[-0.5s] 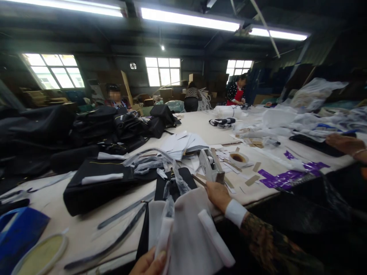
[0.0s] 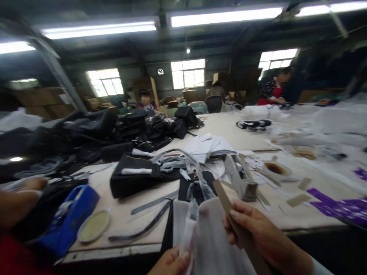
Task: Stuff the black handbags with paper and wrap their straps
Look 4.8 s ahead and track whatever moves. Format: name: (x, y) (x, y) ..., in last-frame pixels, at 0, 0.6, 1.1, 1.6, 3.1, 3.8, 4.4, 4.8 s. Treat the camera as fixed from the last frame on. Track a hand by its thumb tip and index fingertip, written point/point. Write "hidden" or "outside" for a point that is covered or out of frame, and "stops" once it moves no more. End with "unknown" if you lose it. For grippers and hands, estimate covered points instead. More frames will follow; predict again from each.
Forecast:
black handbag with foam-wrapped strap: hidden (192, 239) (197, 239) (197, 242) (194, 244) (195, 249) stops
white and brown paper strip: (238, 225) (215, 247) outside outside (226, 271) outside outside outside
right hand: (230, 212)/(229, 219) (198, 226)/(201, 227) (214, 240)/(207, 230) outside (198, 248)/(203, 255) (191, 260)/(199, 270) (187, 256)/(188, 258) (191, 250)/(205, 265)

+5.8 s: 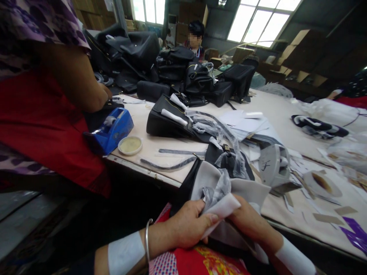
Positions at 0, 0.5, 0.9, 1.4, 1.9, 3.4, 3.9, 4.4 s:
black handbag with foam-wrapped strap: (222, 203) (222, 205) (222, 202) (218, 201) (226, 205) (220, 201) (225, 210) (227, 213)
white and brown paper strip: (238, 233) (199, 195) (199, 192) (228, 221) (231, 220) (228, 216) (237, 233) (238, 244)
left hand: (218, 217)/(212, 224) (220, 220)/(212, 230) (221, 212)/(213, 222) (218, 206)/(211, 211) (222, 213)/(217, 218) (214, 208)/(206, 232) (219, 216)/(205, 239) (226, 217)/(215, 241)
right hand: (217, 209)/(215, 214) (211, 205)/(213, 213) (222, 209)/(216, 212) (220, 210)/(215, 216) (233, 199)/(224, 198) (228, 204)/(228, 191) (239, 204)/(215, 190) (226, 210)/(216, 205)

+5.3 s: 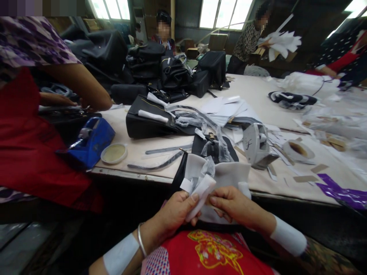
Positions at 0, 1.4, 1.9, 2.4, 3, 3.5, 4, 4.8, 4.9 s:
black handbag with foam-wrapped strap: (205, 191) (203, 196) (202, 188) (204, 190) (203, 194) (202, 196) (207, 195) (212, 198) (212, 200)
white and brown paper strip: (188, 186) hidden (216, 198) (211, 202) (199, 196) (191, 191) (195, 197) (201, 198) (201, 200)
right hand: (207, 200)/(217, 212) (208, 181)/(198, 180) (223, 199)/(210, 194) (217, 204)/(211, 204) (197, 204)/(202, 206) (192, 197)/(192, 200) (207, 196)/(196, 192) (205, 188)/(202, 191) (203, 191)/(202, 193)

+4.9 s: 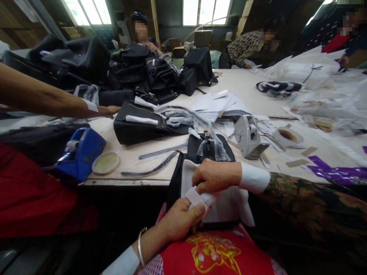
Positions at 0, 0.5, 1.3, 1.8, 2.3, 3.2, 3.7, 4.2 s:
black handbag with foam-wrapped strap: (206, 197) (207, 200) (206, 201) (202, 198) (203, 195) (207, 191) stops
white and brown paper strip: (196, 199) (198, 199) (199, 201) (197, 204) (191, 204) (209, 190) stops
left hand: (206, 203)/(202, 221) (204, 198)/(207, 224) (207, 202)/(206, 223) (205, 205)/(204, 219) (204, 209)/(201, 215) (205, 203)/(204, 212) unknown
right hand: (197, 189)/(197, 191) (198, 189)/(202, 194) (197, 199)/(201, 198) (195, 197)/(200, 198) (201, 216)/(193, 208) (291, 132)/(284, 134) (265, 133)/(265, 137) (264, 154)/(267, 160)

